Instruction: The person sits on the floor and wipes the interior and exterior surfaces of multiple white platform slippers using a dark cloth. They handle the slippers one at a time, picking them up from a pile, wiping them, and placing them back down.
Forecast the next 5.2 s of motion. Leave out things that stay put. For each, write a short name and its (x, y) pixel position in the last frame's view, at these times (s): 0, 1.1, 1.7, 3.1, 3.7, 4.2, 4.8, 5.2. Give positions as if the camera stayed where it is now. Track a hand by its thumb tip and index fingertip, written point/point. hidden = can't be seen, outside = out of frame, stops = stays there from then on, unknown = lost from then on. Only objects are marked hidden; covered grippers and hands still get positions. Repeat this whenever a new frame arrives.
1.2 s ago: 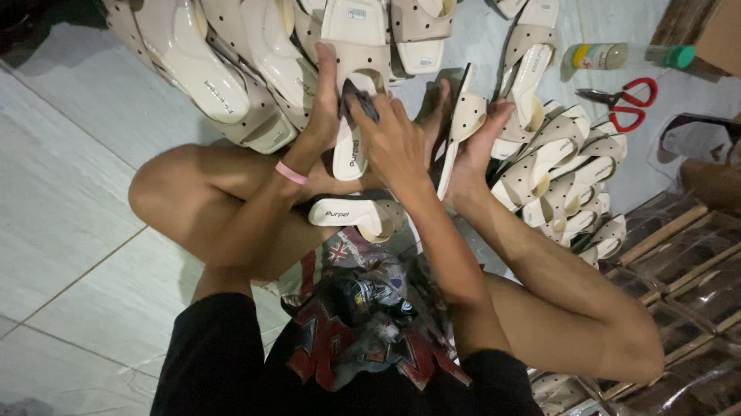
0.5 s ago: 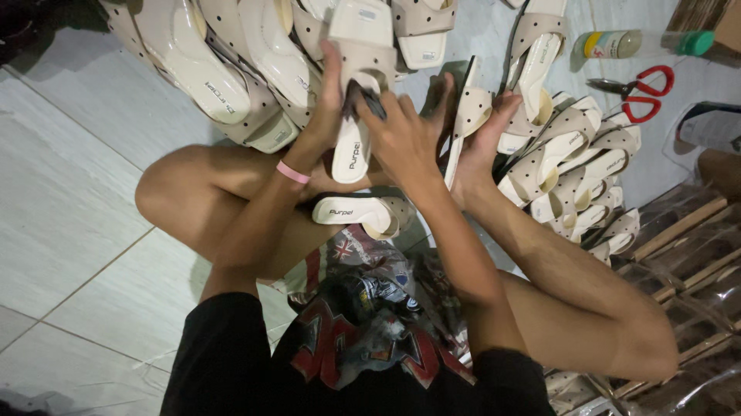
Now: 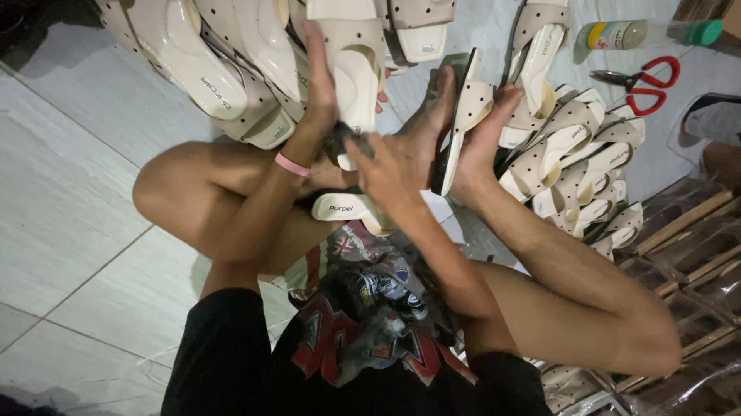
dark wiping cloth: (352, 141) (566, 201) (558, 228) outside (639, 255) (652, 111) (730, 1) (728, 31)
white polka-dot slipper: (352, 72) (464, 195) (501, 173) outside (628, 220) (628, 199) stops
white polka-dot slipper: (465, 118) (465, 118) (481, 92) outside hidden hidden hidden hidden
clear bottle with green cap: (651, 34) (651, 34) (651, 34) (651, 34) (651, 34) (651, 34) (651, 34) (664, 20)
left hand: (303, 29)/(378, 59) (463, 136)/(457, 70) (467, 138)/(470, 77) (611, 177)/(624, 116) outside outside outside outside
right hand: (368, 152)/(352, 130) (521, 211)/(534, 196) (532, 231)/(554, 216) outside (602, 253)/(648, 254) (615, 117)/(654, 111) (527, 41)/(533, 39) (497, 53)/(493, 51)

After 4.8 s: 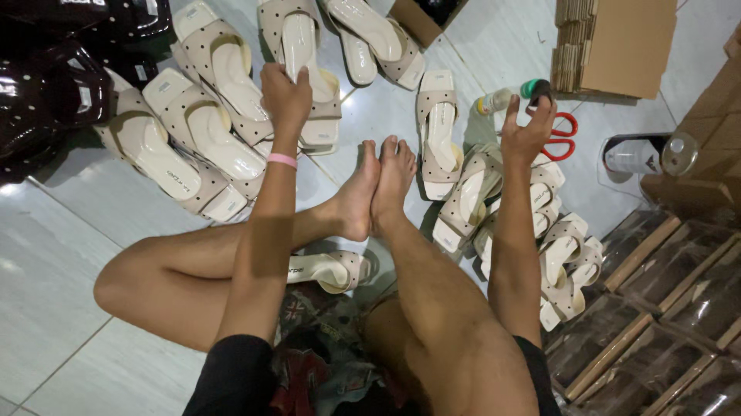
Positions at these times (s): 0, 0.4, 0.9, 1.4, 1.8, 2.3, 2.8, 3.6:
dark wiping cloth: (541, 92) (541, 112) (563, 153) (573, 116) (557, 107) (637, 202) (403, 175) (312, 156)
white polka-dot slipper: (296, 42) (294, 47) (297, 247) (340, 278) (358, 221) (213, 96) (278, 129) (300, 135)
clear bottle with green cap: (507, 98) (506, 108) (579, 119) (539, 99) (517, 89) stops
left hand: (305, 72)/(284, 70) (290, 66)/(277, 69) (286, 238)/(299, 210) (331, 274)/(346, 239) (338, 210)/(347, 196) (205, 109)/(244, 109) (301, 163)/(275, 122) (307, 184)/(290, 130)
right hand: (411, 133)/(422, 130) (386, 144)/(391, 142) (381, 152)/(405, 144) (543, 103)/(585, 117) (467, 110)/(481, 106) (360, 132)/(354, 138) (366, 148)/(369, 134) (317, 176)/(305, 155)

